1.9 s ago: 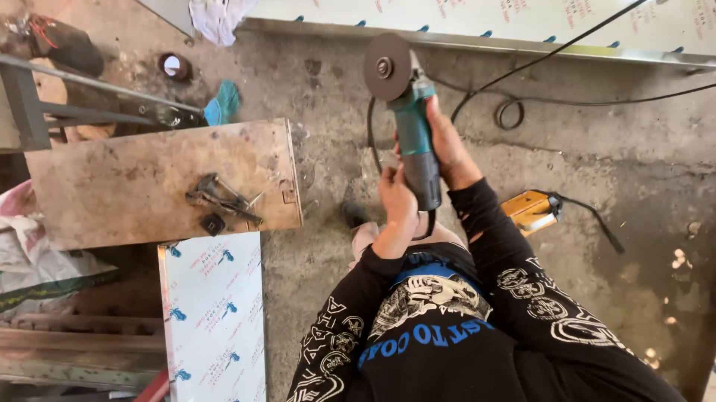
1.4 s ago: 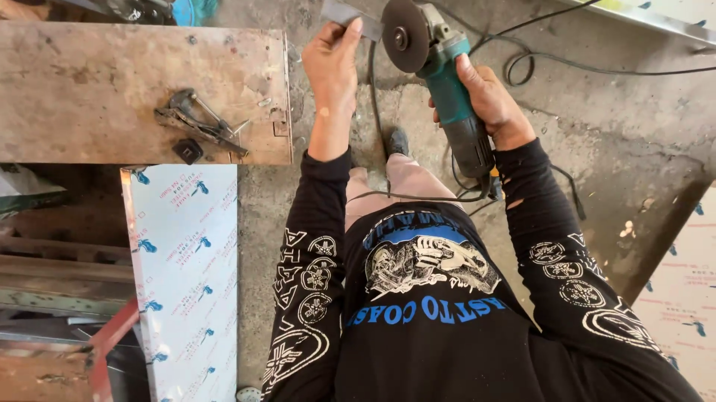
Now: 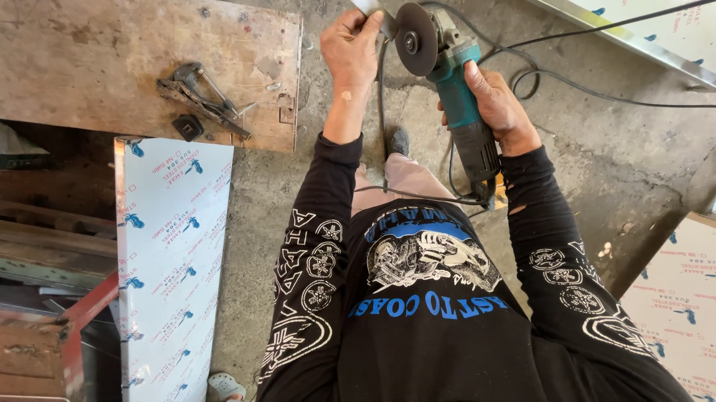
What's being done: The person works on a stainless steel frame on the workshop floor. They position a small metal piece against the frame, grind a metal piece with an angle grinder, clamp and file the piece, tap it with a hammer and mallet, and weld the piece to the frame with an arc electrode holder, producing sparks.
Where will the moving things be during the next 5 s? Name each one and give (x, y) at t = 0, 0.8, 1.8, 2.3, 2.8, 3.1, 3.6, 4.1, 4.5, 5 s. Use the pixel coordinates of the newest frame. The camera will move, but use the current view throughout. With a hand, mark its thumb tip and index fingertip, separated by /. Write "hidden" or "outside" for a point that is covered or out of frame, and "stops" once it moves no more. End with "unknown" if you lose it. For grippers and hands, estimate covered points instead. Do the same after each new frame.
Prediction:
teal angle grinder: (456, 98) (459, 98) (439, 109) (296, 77) (253, 82) (266, 96) (266, 109) stops
small rectangular steel piece: (373, 12) (364, 15) (330, 33) (234, 193) (313, 282) (283, 239) (375, 94) (702, 77) outside outside
left hand: (377, 13)/(376, 12) (364, 19)/(365, 26) (325, 34)/(335, 35) (238, 192)/(236, 191) (316, 278)/(317, 280) (289, 234)/(289, 236) (375, 100)/(368, 100) (706, 84)/(698, 78) outside outside
right hand: (473, 67)/(443, 88) (487, 63)/(444, 82) (464, 82)/(425, 96) (300, 96)/(302, 92) (252, 102)/(267, 92) (275, 121)/(283, 102) (487, 139)/(484, 141) (691, 175)/(679, 173) outside outside

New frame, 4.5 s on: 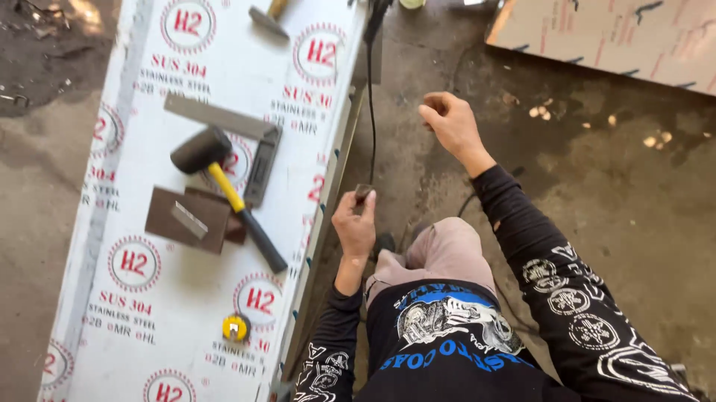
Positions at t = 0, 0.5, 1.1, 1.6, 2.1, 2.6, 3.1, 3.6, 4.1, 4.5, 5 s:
small rectangular steel piece: (364, 194) (290, 105) (329, 72) outside outside outside outside outside stops
black welding electrode holder: (377, 16) (374, 0) outside outside outside outside outside outside outside outside outside
left hand: (370, 194)/(366, 193) (293, 102)/(293, 103) (329, 67)/(326, 68) outside outside outside outside stops
right hand: (422, 109)/(425, 100) (369, 23)/(371, 9) outside outside outside outside outside outside outside outside outside

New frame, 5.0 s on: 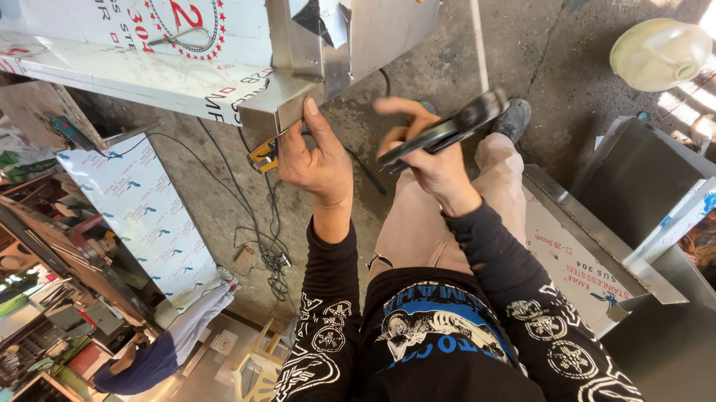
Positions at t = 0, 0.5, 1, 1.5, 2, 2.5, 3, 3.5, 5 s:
black welding electrode holder: (445, 132) (385, 150) (413, 149) (416, 172) (398, 168) (376, 141) (399, 164) (396, 164) (388, 169)
right hand: (393, 148)/(410, 149) (360, 169)/(375, 162) (393, 173)/(400, 139) (399, 188)/(405, 152) (378, 185)/(385, 174) (358, 169)/(366, 163) (377, 184)/(384, 188) (374, 185)/(387, 202) (376, 192)/(378, 193)

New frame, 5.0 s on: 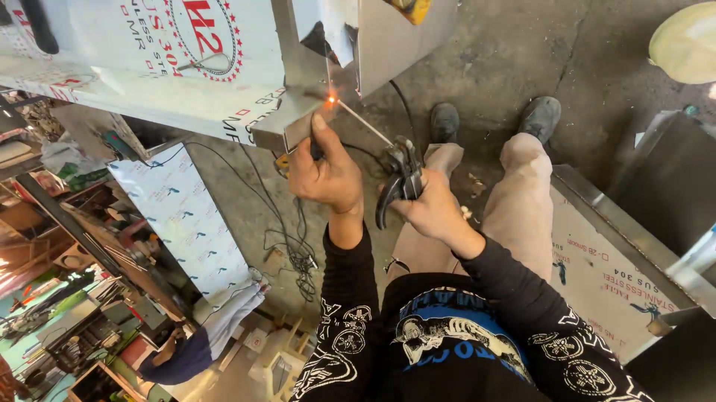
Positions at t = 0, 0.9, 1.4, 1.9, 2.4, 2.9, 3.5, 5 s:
small rectangular steel piece: (307, 126) (305, 127) (306, 126) (308, 125) (309, 127) (310, 128) (309, 126) (278, 133)
black welding electrode holder: (403, 176) (397, 178) (396, 172) (401, 174) (399, 176) (399, 176) (406, 177) (119, 206)
left hand: (317, 118)/(309, 122) (317, 121)/(311, 127) (321, 127)/(313, 127) (317, 117)/(308, 120) (319, 120)/(309, 118) (319, 121)/(310, 120) (320, 121)/(312, 115) (193, 193)/(196, 199)
right hand: (390, 200)/(393, 200) (385, 198)/(388, 190) (391, 197)/(383, 163) (391, 198)/(391, 191) (388, 198)/(390, 191) (384, 196)/(390, 192) (394, 199)/(391, 193) (342, 46)/(413, 65)

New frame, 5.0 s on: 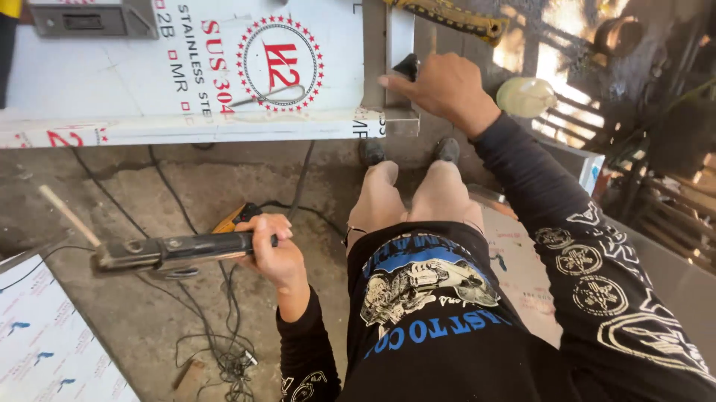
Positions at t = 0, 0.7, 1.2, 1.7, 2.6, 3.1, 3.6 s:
black welding electrode holder: (179, 251) (105, 254) (99, 183) (90, 158) (80, 146) (49, 168) (136, 94)
left hand: (265, 220)/(267, 228) (216, 207)/(225, 221) (176, 162)/(177, 170) (166, 140)/(169, 153) (170, 135)/(172, 148) (164, 140)/(166, 147) (183, 109)/(202, 121)
right hand: (398, 82)/(444, 92) (411, 98)/(430, 90) (417, 98)/(422, 95) (415, 98)/(418, 99) (409, 102)/(416, 98) (522, 87)/(515, 82) outside

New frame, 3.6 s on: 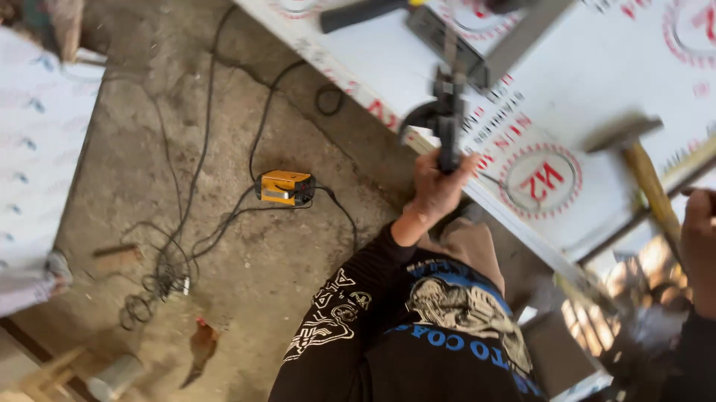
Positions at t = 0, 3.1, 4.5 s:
black welding electrode holder: (447, 117) (176, 235) outside
left hand: (474, 157)/(467, 169) outside (572, 233)/(595, 259)
right hand: (697, 212)/(683, 212) (177, 223)/(182, 216) (549, 397)/(544, 391)

